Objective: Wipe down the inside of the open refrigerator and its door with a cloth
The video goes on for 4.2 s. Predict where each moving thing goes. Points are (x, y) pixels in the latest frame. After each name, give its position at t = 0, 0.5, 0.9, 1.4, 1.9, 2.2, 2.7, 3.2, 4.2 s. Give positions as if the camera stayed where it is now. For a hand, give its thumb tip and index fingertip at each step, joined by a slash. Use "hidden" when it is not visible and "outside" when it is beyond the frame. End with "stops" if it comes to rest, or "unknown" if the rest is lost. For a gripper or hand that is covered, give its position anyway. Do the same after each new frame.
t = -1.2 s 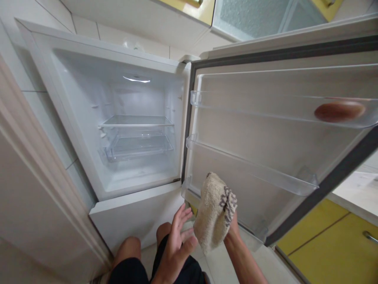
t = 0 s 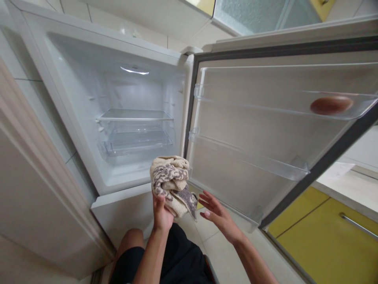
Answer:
beige cloth with brown pattern: (172, 186) (171, 188) (183, 190) (201, 186) (209, 192) (208, 197) (198, 195) (201, 193) (191, 173)
left hand: (160, 193)/(166, 176) (141, 182)/(162, 172) (174, 191)/(163, 173) (202, 205)/(209, 187) (201, 207)/(203, 194) (203, 202)/(195, 185) (204, 200)/(188, 183) (207, 200)/(189, 183) (183, 191)/(185, 190)
right hand: (205, 211)/(202, 192) (203, 196)/(191, 198) (210, 193)/(207, 189) (208, 210)/(211, 176) (219, 190)/(221, 182) (218, 193)/(221, 181) (209, 212)/(202, 193) (218, 220)/(215, 184) (194, 179)/(192, 164)

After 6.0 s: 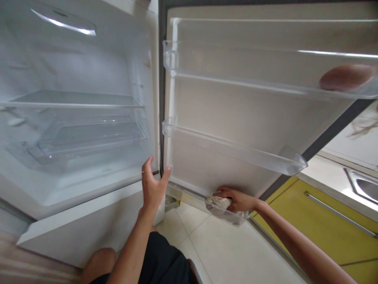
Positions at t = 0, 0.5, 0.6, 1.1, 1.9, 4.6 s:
beige cloth with brown pattern: (221, 205) (221, 200) (221, 198) (207, 190) (164, 187) hidden
white refrigerator door with clear shelves: (245, 114) (245, 117) (245, 117) (242, 116) (234, 111) (243, 111)
left hand: (168, 167)/(153, 156) (180, 141)/(157, 119) (181, 136)/(159, 115) (180, 130)/(165, 112) (176, 128)/(167, 113) (175, 130)/(166, 114)
right hand: (229, 212)/(211, 198) (231, 206)/(211, 196) (231, 205)/(211, 195) (213, 198)/(200, 182) (154, 207)/(148, 202) unknown

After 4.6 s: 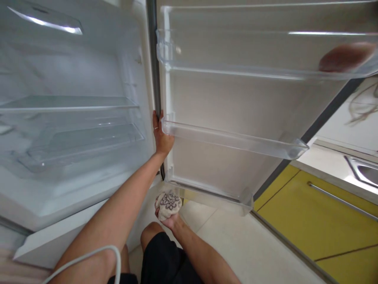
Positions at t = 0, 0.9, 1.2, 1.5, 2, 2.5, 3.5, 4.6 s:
beige cloth with brown pattern: hidden (156, 200) (162, 210) (187, 160) (179, 188) (209, 197) (173, 173) (237, 179)
white refrigerator door with clear shelves: (242, 103) (242, 110) (243, 112) (246, 112) (243, 111) (241, 110) (241, 117) hidden

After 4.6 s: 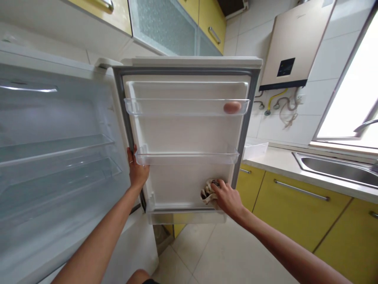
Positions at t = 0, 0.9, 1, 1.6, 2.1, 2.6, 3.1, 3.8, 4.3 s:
beige cloth with brown pattern: (211, 193) (197, 184) (181, 182) (151, 190) (158, 203) (198, 183) (206, 175) (142, 177) (163, 174)
white refrigerator door with clear shelves: hidden (194, 144) (197, 142) (205, 139) (204, 138) (199, 141) (194, 140) (196, 143) (197, 143)
right hand: (218, 193)/(211, 186) (203, 184)/(199, 172) (188, 182)/(183, 170) (156, 194)/(149, 184) (160, 206)/(155, 199) (203, 178)/(205, 173) (212, 171)/(217, 166) (146, 173)/(146, 169) (166, 174)/(159, 173)

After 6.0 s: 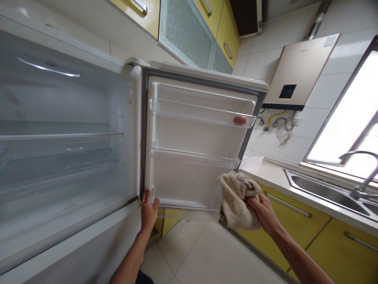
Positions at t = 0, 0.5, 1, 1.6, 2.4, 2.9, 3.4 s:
beige cloth with brown pattern: (239, 200) (205, 197) (148, 189) (117, 153) (170, 141) (217, 149) (214, 153)
left hand: (156, 197)/(150, 188) (154, 195)/(149, 189) (166, 203)/(147, 181) (121, 150)/(110, 144) (173, 152)/(165, 132) (221, 152)/(221, 145) (216, 153)/(217, 152)
right hand: (245, 197)/(243, 195) (215, 198)/(212, 182) (160, 214)/(159, 180) (267, 138)/(286, 135) (253, 137)/(242, 137) unknown

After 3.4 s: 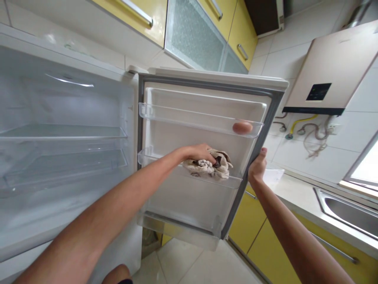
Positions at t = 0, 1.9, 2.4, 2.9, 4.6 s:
beige cloth with brown pattern: (210, 165) (215, 166) (169, 153) (175, 145) (169, 148)
white refrigerator door with clear shelves: (197, 155) (197, 155) (199, 158) (200, 160) (195, 163)
left hand: (212, 164)/(214, 163) (210, 168)/(219, 169) (165, 157)/(172, 157) (166, 144)/(176, 137) (163, 148)/(170, 149)

